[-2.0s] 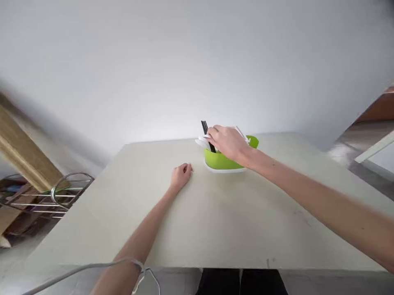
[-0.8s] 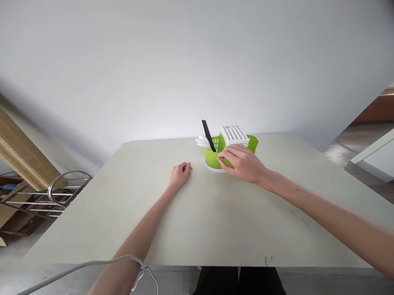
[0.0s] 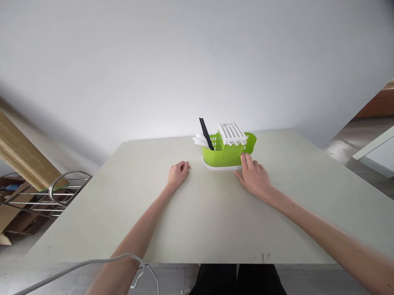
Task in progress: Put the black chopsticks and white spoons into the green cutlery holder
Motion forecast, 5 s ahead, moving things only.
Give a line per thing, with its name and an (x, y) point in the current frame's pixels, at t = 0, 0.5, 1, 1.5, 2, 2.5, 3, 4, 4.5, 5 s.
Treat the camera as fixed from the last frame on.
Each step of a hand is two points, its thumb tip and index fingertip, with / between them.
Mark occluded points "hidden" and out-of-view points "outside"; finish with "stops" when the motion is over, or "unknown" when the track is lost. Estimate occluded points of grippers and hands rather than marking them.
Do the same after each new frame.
green cutlery holder: (228, 150) (243, 147) (264, 143) (268, 142) stops
left hand: (188, 162)/(189, 171) (184, 164)/(186, 172) (177, 166)/(179, 174) (177, 165)/(178, 174) (175, 164)/(177, 172) (176, 164)/(177, 173) (175, 163)/(177, 171) (178, 166)/(180, 173) stops
right hand: (237, 170)/(240, 155) (252, 166)/(259, 151) (269, 161)/(282, 149) (268, 174)/(281, 157) (243, 179)/(240, 170) (232, 179)/(228, 172) (234, 178)/(229, 175) (235, 177)/(231, 178) stops

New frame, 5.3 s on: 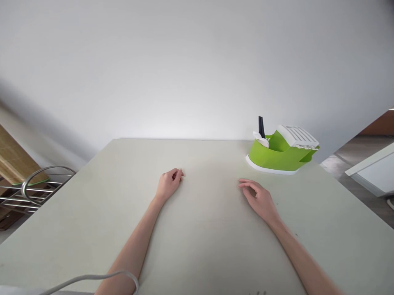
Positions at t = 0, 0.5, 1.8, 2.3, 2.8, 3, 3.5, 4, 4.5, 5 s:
green cutlery holder: (281, 152) (281, 152) (281, 152) (281, 152) (280, 153) (279, 153) (261, 158) (229, 169) (213, 175) (217, 174)
left hand: (182, 170)/(183, 178) (182, 171)/(183, 178) (183, 172)/(181, 171) (182, 173)/(182, 175) (183, 174)/(183, 177) (183, 174)/(184, 177) (183, 174)/(183, 177) (183, 174)/(184, 177) (180, 174)/(180, 179) (175, 172)/(176, 174)
right hand: (245, 188)/(240, 189) (245, 188)/(240, 188) (251, 187)/(251, 177) unknown

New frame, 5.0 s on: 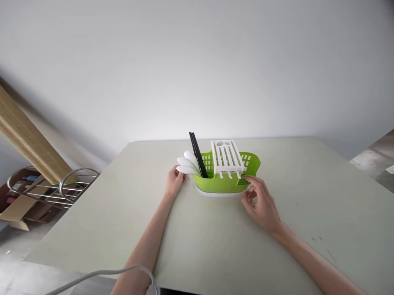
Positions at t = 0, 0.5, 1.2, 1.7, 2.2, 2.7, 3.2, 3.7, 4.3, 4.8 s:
bunch of black chopsticks: (198, 156) (198, 156) (202, 154) (206, 156) (181, 131) (132, 169) (143, 179) (148, 177) (138, 194) (140, 200)
left hand: (185, 171)/(186, 173) (170, 136)/(178, 144) (204, 123)/(199, 124) (209, 126)/(208, 135) (152, 93)/(155, 110) (123, 138)/(108, 153) (147, 151)/(131, 166) (158, 173)/(150, 187) (145, 192)/(147, 184) (148, 198)/(141, 185)

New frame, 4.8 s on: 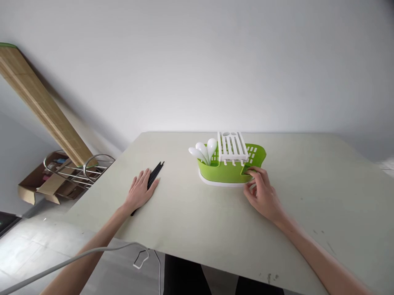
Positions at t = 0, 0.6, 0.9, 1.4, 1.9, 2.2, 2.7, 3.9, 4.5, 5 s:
bunch of white spoons: (204, 152) (204, 152) (204, 152) (215, 146) (205, 141) (170, 132) (160, 173) (160, 184) stops
left hand: (158, 181)/(151, 170) (188, 163)/(181, 146) (213, 145)/(201, 132) (217, 144)/(211, 137) (207, 135)/(200, 130) (161, 119)/(157, 118) (168, 161)/(164, 158) (175, 162)/(170, 168) (172, 165)/(166, 165) (166, 164)/(162, 169)

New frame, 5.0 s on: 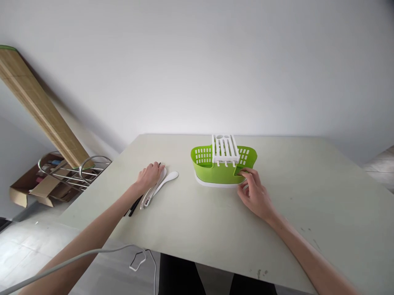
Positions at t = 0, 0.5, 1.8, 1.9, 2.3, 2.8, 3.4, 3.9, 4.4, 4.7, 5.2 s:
green cutlery holder: (223, 165) (223, 165) (210, 154) (200, 149) (174, 142) (171, 140) stops
left hand: (163, 165)/(159, 170) (163, 166)/(159, 169) (211, 151)/(215, 134) (199, 145)/(202, 130) (175, 134)/(173, 127) (191, 153)/(196, 143) (219, 172)/(216, 174) stops
right hand: (240, 186)/(238, 177) (240, 186)/(238, 176) (242, 186)/(241, 170) (242, 186)/(240, 171) (240, 187)/(239, 174) (240, 186)/(238, 175) (238, 184)/(235, 184) (241, 186)/(238, 190) (248, 184)/(248, 191) stops

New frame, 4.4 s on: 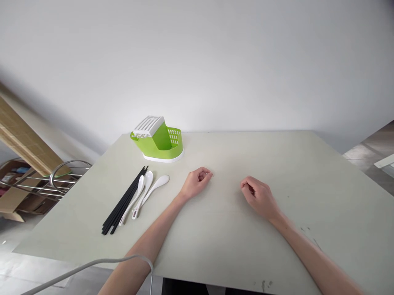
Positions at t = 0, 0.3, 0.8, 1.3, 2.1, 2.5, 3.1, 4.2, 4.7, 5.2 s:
bunch of black chopsticks: (126, 200) (126, 200) (126, 200) (126, 200) (126, 200) (126, 200) (126, 200) (109, 190) (104, 181) (111, 183)
left hand: (213, 173)/(210, 178) (212, 174)/(210, 178) (213, 174)/(211, 178) (213, 174)/(211, 178) (214, 177)/(212, 181) (191, 186)/(191, 188) (126, 197)/(115, 190) (113, 195)/(107, 198) (111, 172)/(111, 175) unknown

